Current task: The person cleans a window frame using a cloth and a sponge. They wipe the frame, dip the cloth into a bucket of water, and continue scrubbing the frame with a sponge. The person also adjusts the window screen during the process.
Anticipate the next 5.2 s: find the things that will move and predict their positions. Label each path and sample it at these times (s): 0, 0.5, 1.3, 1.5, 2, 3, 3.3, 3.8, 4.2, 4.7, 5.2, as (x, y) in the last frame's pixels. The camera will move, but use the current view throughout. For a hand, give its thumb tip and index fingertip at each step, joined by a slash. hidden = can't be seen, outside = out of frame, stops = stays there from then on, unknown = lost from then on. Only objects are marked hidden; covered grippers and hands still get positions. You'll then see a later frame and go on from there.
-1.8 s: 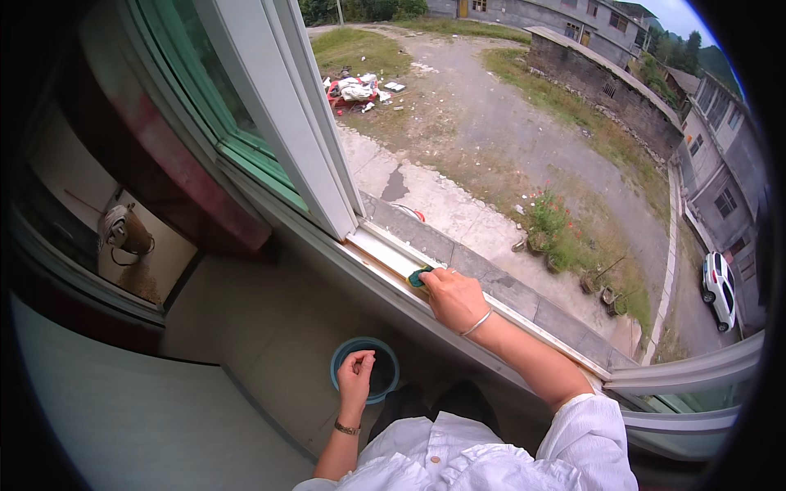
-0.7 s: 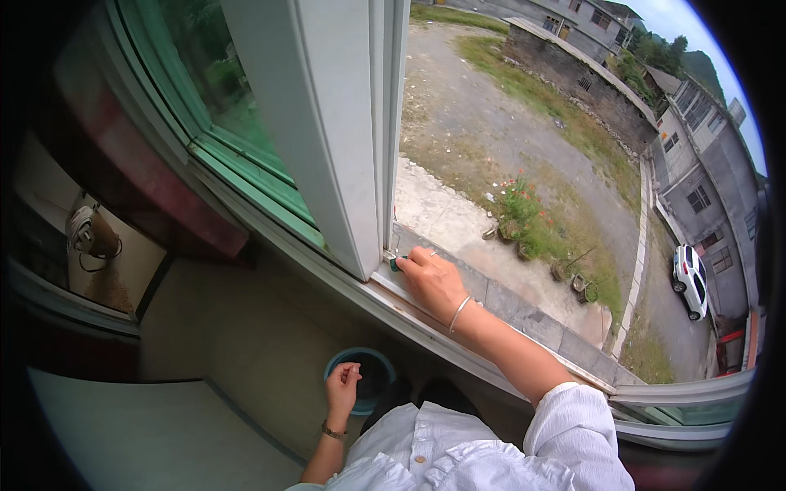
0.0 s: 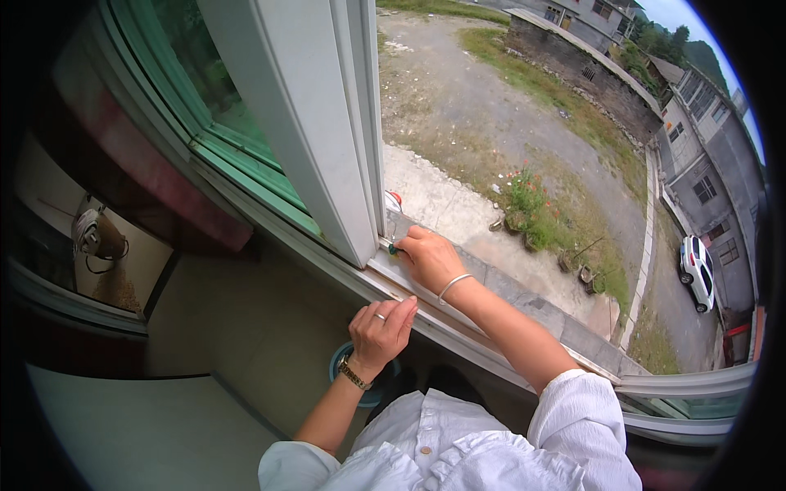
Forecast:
green and yellow sponge: (392, 249) (383, 234) (372, 260) (383, 278) (414, 275) (541, 335) (506, 331) (412, 275) (413, 275) (413, 275) (387, 251)
small black-handled screwdriver: hidden (376, 232) (398, 249) (405, 254) (423, 268) (554, 346) (529, 333) (476, 303) (421, 273) (433, 269) hidden
left hand: (414, 307)/(410, 303) (407, 300)/(407, 290) (401, 309)/(400, 303) (389, 316)/(390, 312) (372, 279)/(374, 273) (417, 256)/(413, 259) (415, 260)/(412, 264) (410, 256)/(407, 259) (392, 260)/(407, 231) (423, 305)/(427, 295) (388, 279)/(392, 270)
right hand: (402, 255)/(403, 253) (383, 238)/(387, 235) (385, 275)/(383, 269) (400, 294)/(397, 290) (420, 277)/(418, 260) (553, 352)/(551, 341) (517, 339)/(510, 335) (415, 277)/(417, 274) (431, 288)/(424, 266) (432, 295)/(440, 284) (407, 265)/(406, 249)

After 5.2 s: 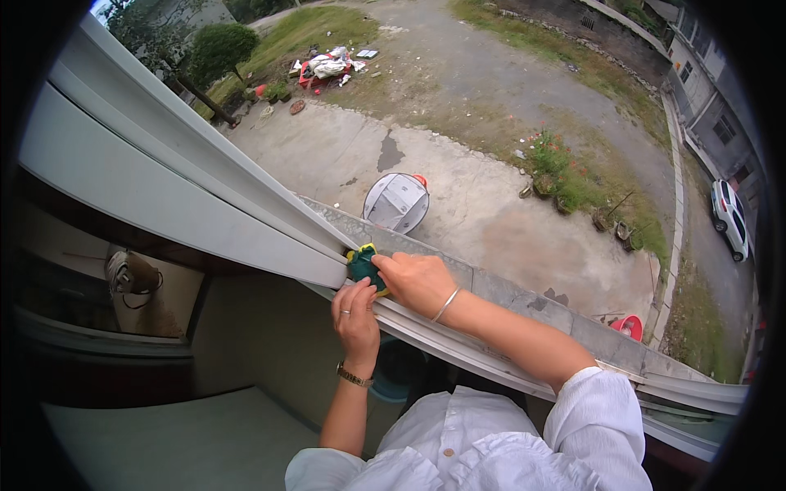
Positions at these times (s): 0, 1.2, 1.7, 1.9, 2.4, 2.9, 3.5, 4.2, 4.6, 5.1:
green and yellow sponge: (365, 268) (358, 260) (363, 262) (411, 298) (367, 273) (418, 298) (573, 367) (402, 314) (362, 310) (562, 397)
small black-handled screwdriver: hidden hidden hidden hidden hidden hidden hidden (418, 308) (367, 296) (573, 390)
left hand: (373, 295)/(373, 287) (367, 288)/(370, 278) (376, 291)/(382, 283) (422, 328)/(426, 321) (382, 306)/(384, 297) (428, 330)/(432, 320) (565, 403)/(571, 399) (405, 341)/(408, 336) (361, 327)/(362, 319) (547, 416)/(553, 410)
right hand: (388, 280)/(384, 263) (372, 272)/(371, 262) (386, 275)/(387, 265) (432, 315)/(435, 307) (389, 289)/(393, 282) (441, 319)/(436, 296) (588, 391)/(589, 373) (429, 322)/(424, 307) (386, 315)/(388, 310) (576, 404)/(576, 394)

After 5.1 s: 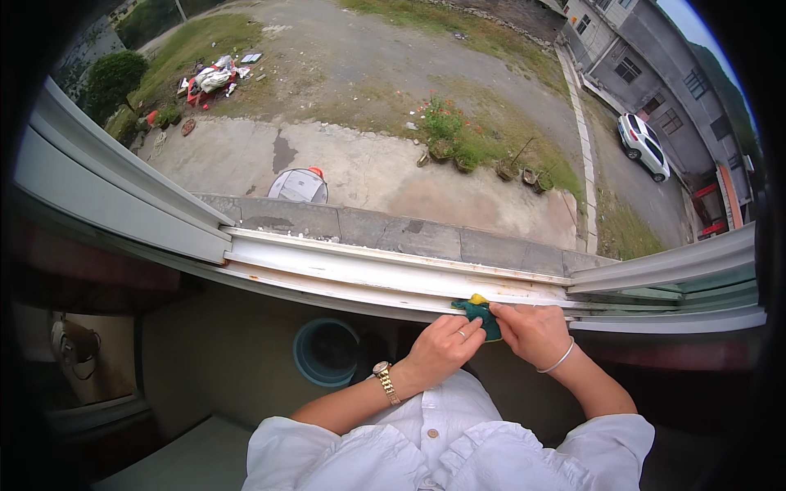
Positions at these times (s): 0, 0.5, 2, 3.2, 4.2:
green and yellow sponge: (481, 318) (497, 324) (536, 312) (560, 297) (469, 305)
small black-handled screwdriver: (490, 307) (514, 313) (549, 314) hidden (489, 289)
left hand: (472, 342)/(476, 333) (483, 350)/(489, 339) (524, 349)/(535, 340) (553, 333)/(556, 328) (452, 333)/(457, 328)
right hand: (500, 321)/(496, 310) (521, 322)/(515, 310) (548, 334)/(553, 311) (574, 312)/(576, 306) (502, 292)/(492, 284)

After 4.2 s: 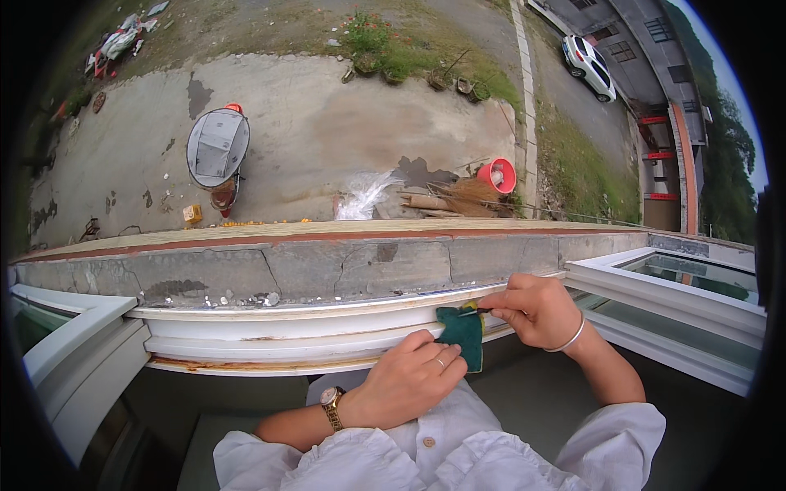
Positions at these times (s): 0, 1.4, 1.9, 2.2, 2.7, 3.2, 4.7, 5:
green and yellow sponge: (461, 335) (334, 346) (473, 321) (379, 344) (160, 343) (357, 344) (472, 333) (484, 325)
small black-handled screwdriver: (481, 309) (332, 323) (483, 299) (390, 320) hidden hidden (511, 295) (545, 313)
left hand: (445, 374)/(451, 368) (355, 383)/(353, 380) (473, 363)/(472, 359) (383, 384)/(383, 376) (183, 363)/(180, 363) (368, 368)/(371, 368) (442, 345)/(438, 339) (454, 341)/(454, 339)
right hand: (498, 313)/(486, 305) (380, 330)/(357, 325) (498, 303)/(488, 301) (421, 323)/(397, 320) (190, 341)/(178, 330) (371, 321)/(364, 316) (522, 304)/(515, 293) (554, 324)/(554, 307)

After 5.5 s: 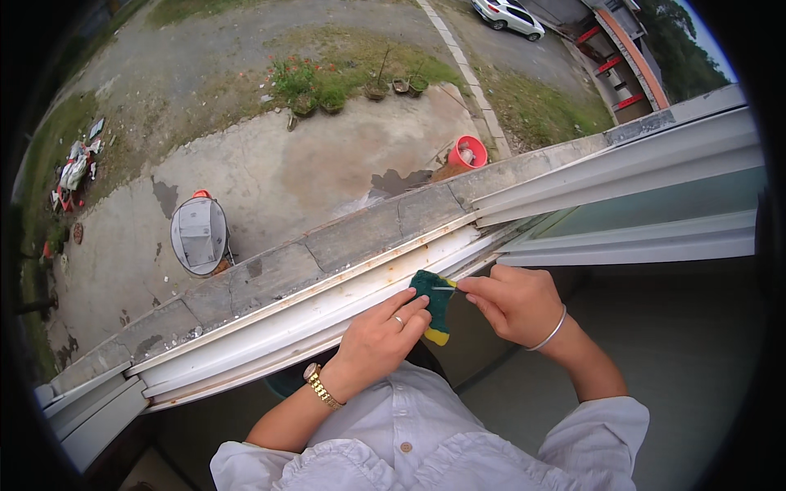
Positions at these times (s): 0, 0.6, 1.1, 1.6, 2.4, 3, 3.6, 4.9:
green and yellow sponge: (432, 303) (488, 261) (443, 292) (397, 324) (474, 271) (445, 287) (413, 304) (430, 298)
small black-handled screwdriver: (457, 288) hidden hidden hidden hidden hidden hidden (539, 291)
left hand: (415, 327)/(418, 320) (494, 292)/(492, 278) (445, 328)/(443, 308) (385, 349)/(391, 329) (467, 305)/(464, 296) (499, 286)/(497, 276) (405, 338)/(401, 331) (420, 314)/(424, 304)
right hand: (475, 298)/(467, 286) (500, 256)/(501, 251) (465, 277)/(462, 270) (421, 302)/(422, 296) (483, 262)/(481, 255) (498, 255)/(500, 248) (441, 290)/(437, 283) (547, 300)/(548, 283)

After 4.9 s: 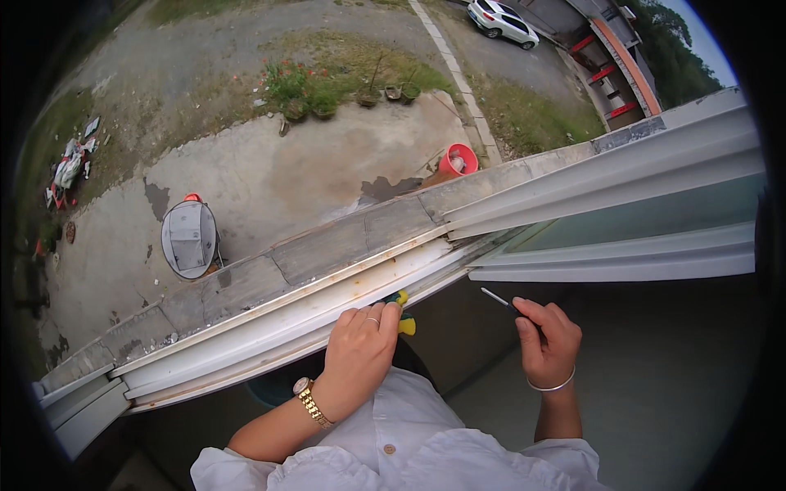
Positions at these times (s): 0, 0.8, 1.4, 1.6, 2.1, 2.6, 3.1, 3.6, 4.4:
green and yellow sponge: (399, 312) (377, 262) (432, 258) (438, 251) (434, 254) (422, 263) (419, 265) (417, 267) (453, 248)
small black-handled screwdriver: (511, 307) (497, 325) (482, 313) (476, 291) (454, 251) (452, 254) (443, 254) (435, 261) (483, 271)
left hand: (388, 328)/(392, 318) (359, 264)/(362, 240) (427, 265)/(428, 232) (420, 267)/(431, 240) (428, 286)/(434, 256) (403, 296)/(415, 265) (402, 297)/(412, 265) (406, 291)/(414, 268) (429, 274)/(445, 252)
right hand: (520, 317)/(520, 299) (504, 335)/(510, 317) (485, 319)/(488, 302) (481, 302)/(484, 281) (455, 268)/(459, 263) (457, 280)/(461, 276) (441, 265)/(448, 267) (444, 268)/(450, 265) (485, 285)/(490, 278)

